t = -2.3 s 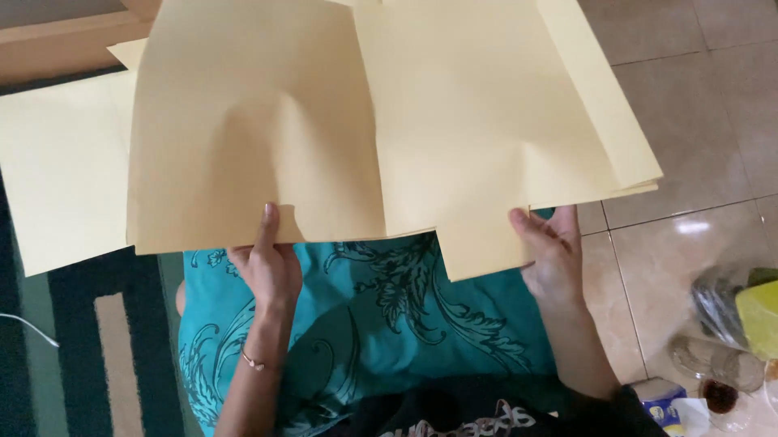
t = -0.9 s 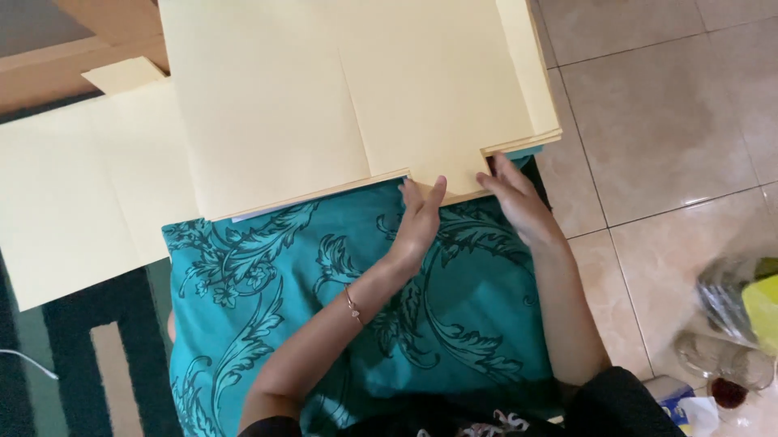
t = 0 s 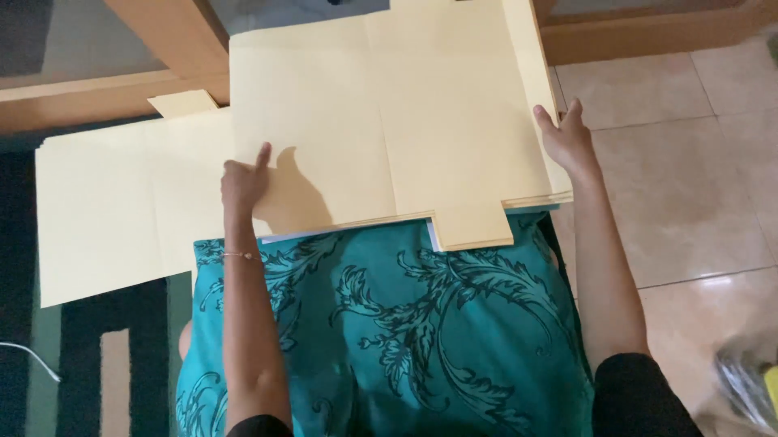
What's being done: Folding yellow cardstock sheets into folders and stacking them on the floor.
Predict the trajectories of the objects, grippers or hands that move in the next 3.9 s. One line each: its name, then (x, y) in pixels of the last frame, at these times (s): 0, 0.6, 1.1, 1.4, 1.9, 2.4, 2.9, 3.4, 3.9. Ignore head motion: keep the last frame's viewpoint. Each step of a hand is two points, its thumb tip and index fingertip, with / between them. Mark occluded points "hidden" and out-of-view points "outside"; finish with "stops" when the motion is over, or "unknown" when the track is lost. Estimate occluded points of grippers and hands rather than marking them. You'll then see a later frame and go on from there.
bunch of yellow cardstock folder sheets: (148, 200) (148, 200) (148, 200) (148, 200) (148, 200) (134, 190) (119, 202) outside (80, 161)
left hand: (271, 146)/(229, 162) (355, 131)/(305, 100) (340, 150)/(307, 126) (229, 180)/(194, 181) (212, 259)/(187, 276) (141, 252)/(150, 252) (87, 244)/(112, 245) outside (63, 316)/(35, 288)
right hand: (540, 108)/(575, 104) (415, 117)/(452, 79) (388, 139)/(406, 104) (361, 146)/(373, 114) (189, 271)/(179, 245) (186, 257)/(156, 247) (129, 255)/(112, 266) (135, 192)/(186, 186) (301, 116)/(304, 67)

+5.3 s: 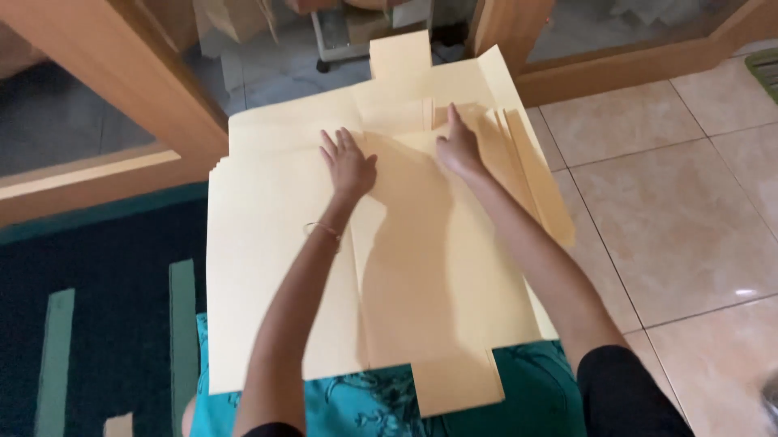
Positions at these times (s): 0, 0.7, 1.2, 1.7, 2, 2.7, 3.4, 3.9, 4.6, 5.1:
bunch of yellow cardstock folder sheets: (365, 252) (366, 241) (386, 186) (381, 189) (386, 182) (385, 197) (384, 175) (390, 182) (380, 180) (383, 171)
left hand: (379, 160)/(345, 131) (378, 133)/(369, 122) (395, 82)/(343, 44) (273, 202)/(242, 211) (265, 210)/(247, 200) (248, 185)/(220, 189) (300, 304)/(270, 233) (247, 158)/(245, 157) (224, 187)/(235, 185) (264, 234)/(263, 249)
right hand: (437, 140)/(447, 109) (480, 150)/(512, 109) (505, 127)/(520, 109) (505, 136)/(521, 130) (514, 140)/(528, 95) (399, 110)/(405, 77) (244, 117)/(259, 114) (248, 122)/(253, 119) (248, 156)/(241, 132) (546, 169)/(551, 180)

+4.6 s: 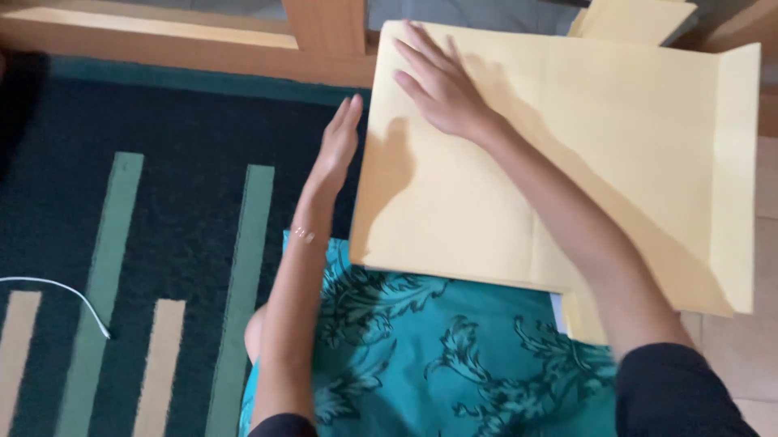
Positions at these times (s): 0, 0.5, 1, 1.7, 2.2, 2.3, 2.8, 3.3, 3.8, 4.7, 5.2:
bunch of yellow cardstock folder sheets: (547, 164) (545, 151) (535, 151) (592, 173) (560, 161) (559, 156) (565, 158) (577, 156) stops
left hand: (356, 103)/(356, 102) (375, 172)/(361, 186) (376, 180)/(354, 182) (662, 319)/(580, 295) (608, 278)/(536, 279) (618, 281)/(540, 277) (592, 304)/(549, 278) (630, 199)/(630, 160) (610, 196)/(600, 158) (604, 129)/(599, 86) (609, 26)/(555, 12)
right hand: (403, 76)/(400, 41) (740, 220)/(725, 230) (700, 233)/(703, 222) (727, 321)/(684, 294) (657, 309)/(646, 292) (645, 306)/(644, 285) (654, 317)/(651, 292) (715, 228)/(699, 205) (635, 124)/(679, 97) (633, 174)/(670, 143) (641, 74)/(669, 51)

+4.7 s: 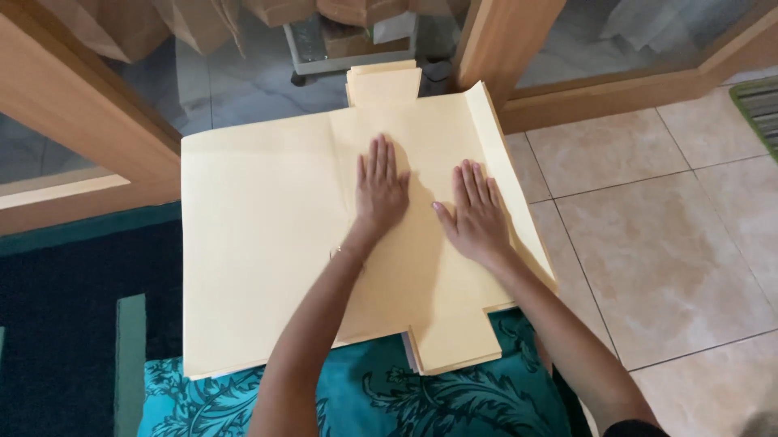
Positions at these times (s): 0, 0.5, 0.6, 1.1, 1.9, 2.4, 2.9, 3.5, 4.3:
bunch of yellow cardstock folder sheets: (355, 225) (355, 225) (355, 225) (355, 225) (355, 225) (355, 225) (355, 225) (355, 225) (375, 193)
left hand: (407, 175)/(388, 144) (381, 97)/(341, 97) (370, 77)/(346, 97) (382, 103)/(346, 93) (398, 136)/(370, 111) (415, 243)/(391, 205) (361, 132)/(332, 109) (379, 340)/(370, 301) (242, 269)/(239, 279)
right hand: (435, 207)/(457, 172) (425, 123)/(444, 98) (416, 114)/(430, 88) (407, 122)/(433, 84) (465, 233)/(492, 198) (468, 234)/(496, 199) (470, 227)/(500, 193) (468, 224)/(496, 191) (299, 343)/(263, 310)

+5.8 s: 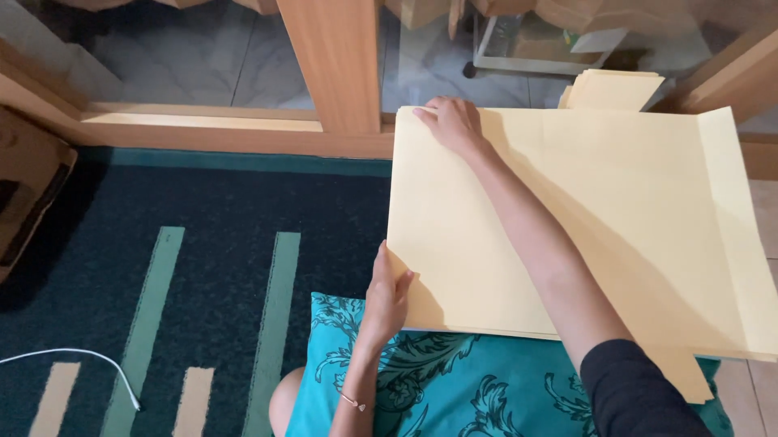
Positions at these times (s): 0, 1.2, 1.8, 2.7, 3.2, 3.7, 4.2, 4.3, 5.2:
bunch of yellow cardstock folder sheets: (571, 221) (534, 218) (583, 224) (583, 224) (583, 224) (558, 219) (553, 214) (557, 213) (546, 208)
left hand: (413, 269)/(387, 236) (382, 272)/(369, 247) (612, 269)/(580, 213) (606, 270)/(573, 214) (501, 230)/(465, 190) (398, 251)/(375, 263) (403, 250)/(379, 260) (402, 250)/(378, 260) (400, 250)/(378, 253)
right hand: (415, 114)/(427, 112) (648, 207)/(676, 176) outside (752, 274)/(720, 258) outside/(745, 268) (708, 284)/(700, 280) (703, 278)/(699, 272) (703, 278)/(699, 273) (542, 345)/(530, 281)

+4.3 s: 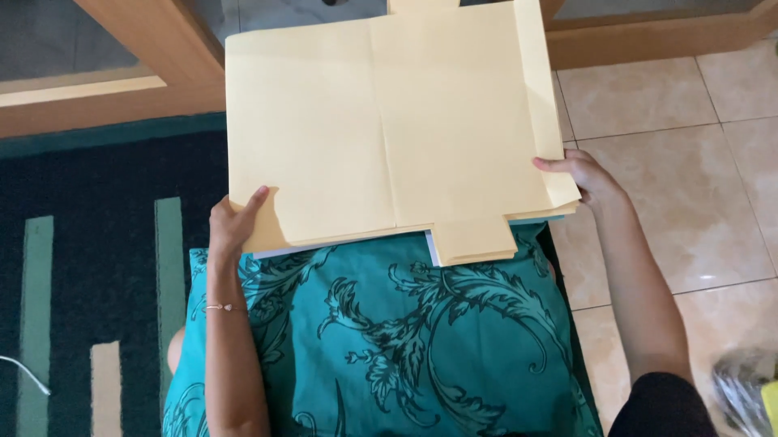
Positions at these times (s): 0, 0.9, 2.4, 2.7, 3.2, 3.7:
bunch of yellow cardstock folder sheets: (391, 124) (386, 123) (364, 147) (352, 151) (340, 163) (330, 165)
left hand: (268, 191)/(252, 206) (267, 190)/(254, 200) (218, 242)/(224, 228) (218, 235)/(224, 220) (235, 232)/(247, 220) (219, 219)/(231, 198)
right hand: (537, 163)/(542, 162) (391, 243)/(372, 189) (310, 241)/(302, 193) (290, 227)/(289, 188) (279, 228)/(280, 190) (274, 218)/(286, 187)

